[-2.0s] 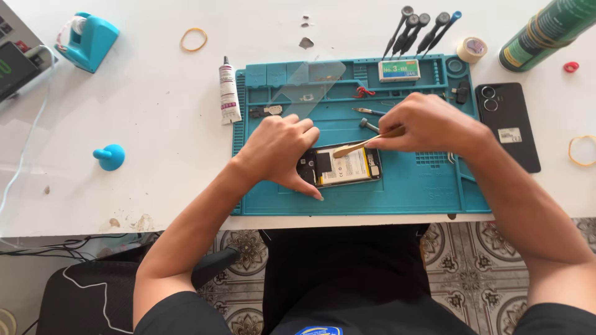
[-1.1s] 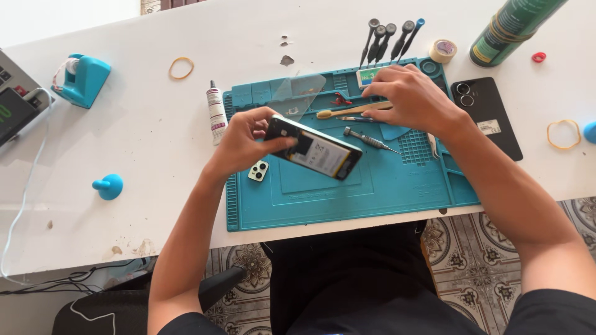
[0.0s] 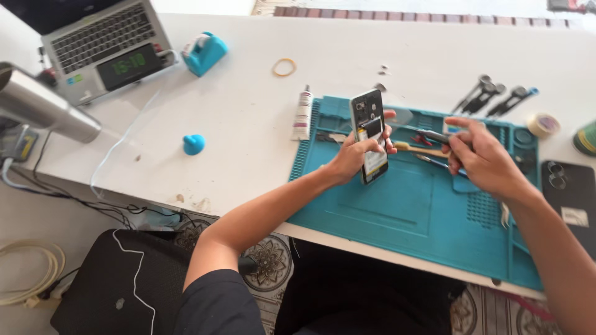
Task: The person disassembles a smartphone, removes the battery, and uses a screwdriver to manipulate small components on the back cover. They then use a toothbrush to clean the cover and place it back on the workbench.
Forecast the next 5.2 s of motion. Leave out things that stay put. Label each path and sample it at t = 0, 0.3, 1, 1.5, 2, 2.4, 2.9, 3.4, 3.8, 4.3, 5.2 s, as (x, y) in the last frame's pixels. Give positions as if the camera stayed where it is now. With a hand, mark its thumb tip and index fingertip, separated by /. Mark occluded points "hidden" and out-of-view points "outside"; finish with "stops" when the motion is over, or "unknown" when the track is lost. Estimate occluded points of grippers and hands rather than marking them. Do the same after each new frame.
opened smartphone with exposed battery: (370, 137) (374, 130) (409, 141) (417, 162) (421, 167) (425, 173) (418, 178) (429, 176) (475, 169) stops
gray precision screwdriver: (441, 138) (445, 132) (516, 105) (492, 105) (481, 127) (472, 137) (464, 148) (466, 151) (485, 149) (505, 148) (513, 142)
left hand: (377, 150)/(392, 120) (378, 141)/(391, 116) (429, 162)/(394, 99) (404, 196)/(393, 125) (396, 192)/(417, 143) (431, 205)/(437, 187) (423, 207)/(431, 193) (437, 207)/(440, 190) (501, 187)/(504, 149) (520, 154)/(492, 152) (537, 148)/(513, 121)
right hand: (450, 140)/(443, 132) (461, 130)/(454, 137) (521, 95)/(517, 101) (496, 99)/(497, 96) (483, 121)/(481, 117) (471, 138)/(484, 109) (465, 150)/(475, 123) (469, 154)/(484, 126) (497, 150)/(510, 136) (529, 131)/(543, 128) (536, 126)/(556, 120)

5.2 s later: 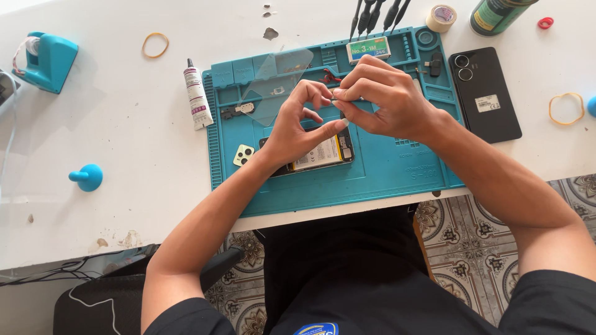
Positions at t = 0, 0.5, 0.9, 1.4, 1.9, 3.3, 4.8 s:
gray precision screwdriver: (344, 112) (350, 106) (356, 94) (358, 101) (357, 104) (358, 106) (362, 107)
left hand: (345, 124)/(326, 102) (345, 118)/(336, 108) (344, 130)/(341, 115) (327, 111)/(326, 106) (343, 115)/(343, 104) (334, 93)/(342, 108) (365, 139)/(348, 112)
right hand: (336, 107)/(345, 100) (345, 96)/(354, 91) (359, 74)/(365, 73) (356, 86)/(364, 82) (354, 92)/(363, 87) (349, 114)/(351, 101) (353, 128)/(368, 96)

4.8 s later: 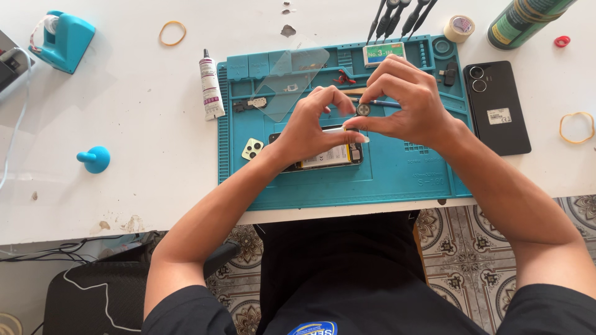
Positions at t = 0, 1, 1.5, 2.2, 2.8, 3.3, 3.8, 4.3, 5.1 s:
gray precision screwdriver: (361, 113) (361, 105) (360, 111) (359, 102) (356, 128) (356, 131) (354, 129) (350, 137) (351, 143)
left hand: (362, 143)/(348, 116) (339, 110)/(346, 103) (340, 117)/(341, 114) (340, 124)/(339, 120) (326, 118)/(329, 114) (335, 119)/(340, 119) (352, 156)/(350, 138) (350, 160)/(346, 142) (356, 173)/(341, 144)
right hand: (350, 131)/(367, 102) (353, 109)/(374, 92) (351, 113)/(368, 97) (359, 94)/(375, 83) (350, 118)/(361, 108) (348, 125)/(359, 114) (344, 134)/(356, 116) (343, 140)/(349, 128) (344, 145)/(347, 136)

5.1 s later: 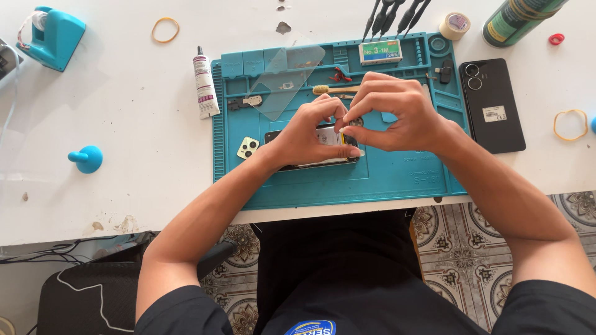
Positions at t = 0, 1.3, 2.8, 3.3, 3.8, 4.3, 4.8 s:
gray precision screwdriver: (354, 128) (364, 100) (368, 120) (363, 128) (366, 130) (370, 126) (372, 125)
left hand: (358, 160)/(343, 131) (345, 132)/(337, 125) (367, 147)/(364, 136) (372, 154)/(367, 136) (372, 149)/(362, 131) (371, 149)/(366, 128) (370, 156)/(346, 133)
right hand: (348, 130)/(350, 121) (372, 83)/(382, 77) (361, 116)/(378, 112) (358, 131)/(375, 126) (358, 127)/(376, 124) (362, 123)/(378, 120) (366, 122)/(384, 119)

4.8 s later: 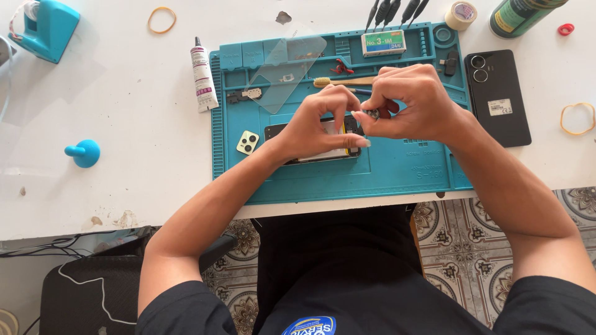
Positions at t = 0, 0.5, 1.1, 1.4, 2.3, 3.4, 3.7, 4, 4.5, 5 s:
gray precision screwdriver: (366, 119) (370, 120) (374, 105) (365, 89) (367, 131) (370, 137) (369, 140) (371, 140) (374, 95) (368, 87)
left hand: (363, 149)/(340, 127) (365, 151)/(365, 117) (353, 122)/(353, 111) (343, 112)/(340, 105) (345, 123)/(338, 120) (355, 152)/(324, 145) (354, 153)/(323, 151) (355, 151)/(321, 149) (347, 117)/(350, 98) (332, 109)/(334, 100)
right hand: (360, 116)/(378, 113) (360, 121)/(376, 113) (370, 94)/(384, 92) (372, 80)/(387, 74) (361, 125)/(372, 124) (362, 140)/(385, 137) (361, 144)/(381, 139) (364, 143)/(384, 139) (380, 76)/(394, 80) (372, 67)/(385, 71)

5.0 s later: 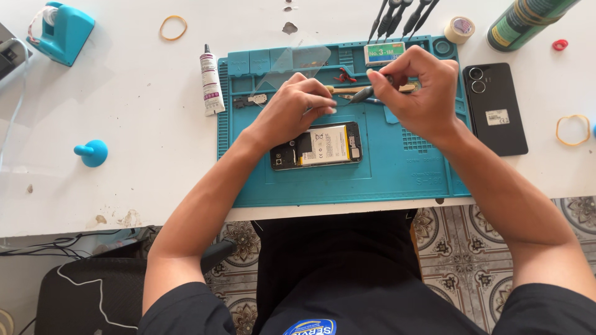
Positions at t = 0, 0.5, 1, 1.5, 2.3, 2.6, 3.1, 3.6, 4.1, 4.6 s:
opened smartphone with exposed battery: (316, 146) (319, 149) (336, 163) (335, 168) (328, 180) stops
gray precision screwdriver: (368, 92) (376, 82) (376, 95) (381, 95) (344, 128) (342, 130) (330, 131) (325, 119) (348, 112) (356, 124)
left hand: (333, 113)/(336, 105) (320, 172)/(322, 124) (357, 180)/(340, 108) (322, 199)/(362, 143) (328, 148)/(334, 135) (326, 146)/(332, 136) (329, 150)/(334, 135) (330, 130)/(332, 121) (293, 73)/(312, 58) (295, 52)/(310, 59)
right hand: (372, 73)/(385, 78) (383, 62)/(394, 67) (379, 71)/(390, 76) (390, 70)/(399, 77) (348, 124)/(353, 114) (345, 127)/(349, 115) (328, 142)/(318, 120) (324, 115)/(311, 96) (340, 123)/(332, 99) (333, 142)/(355, 121)

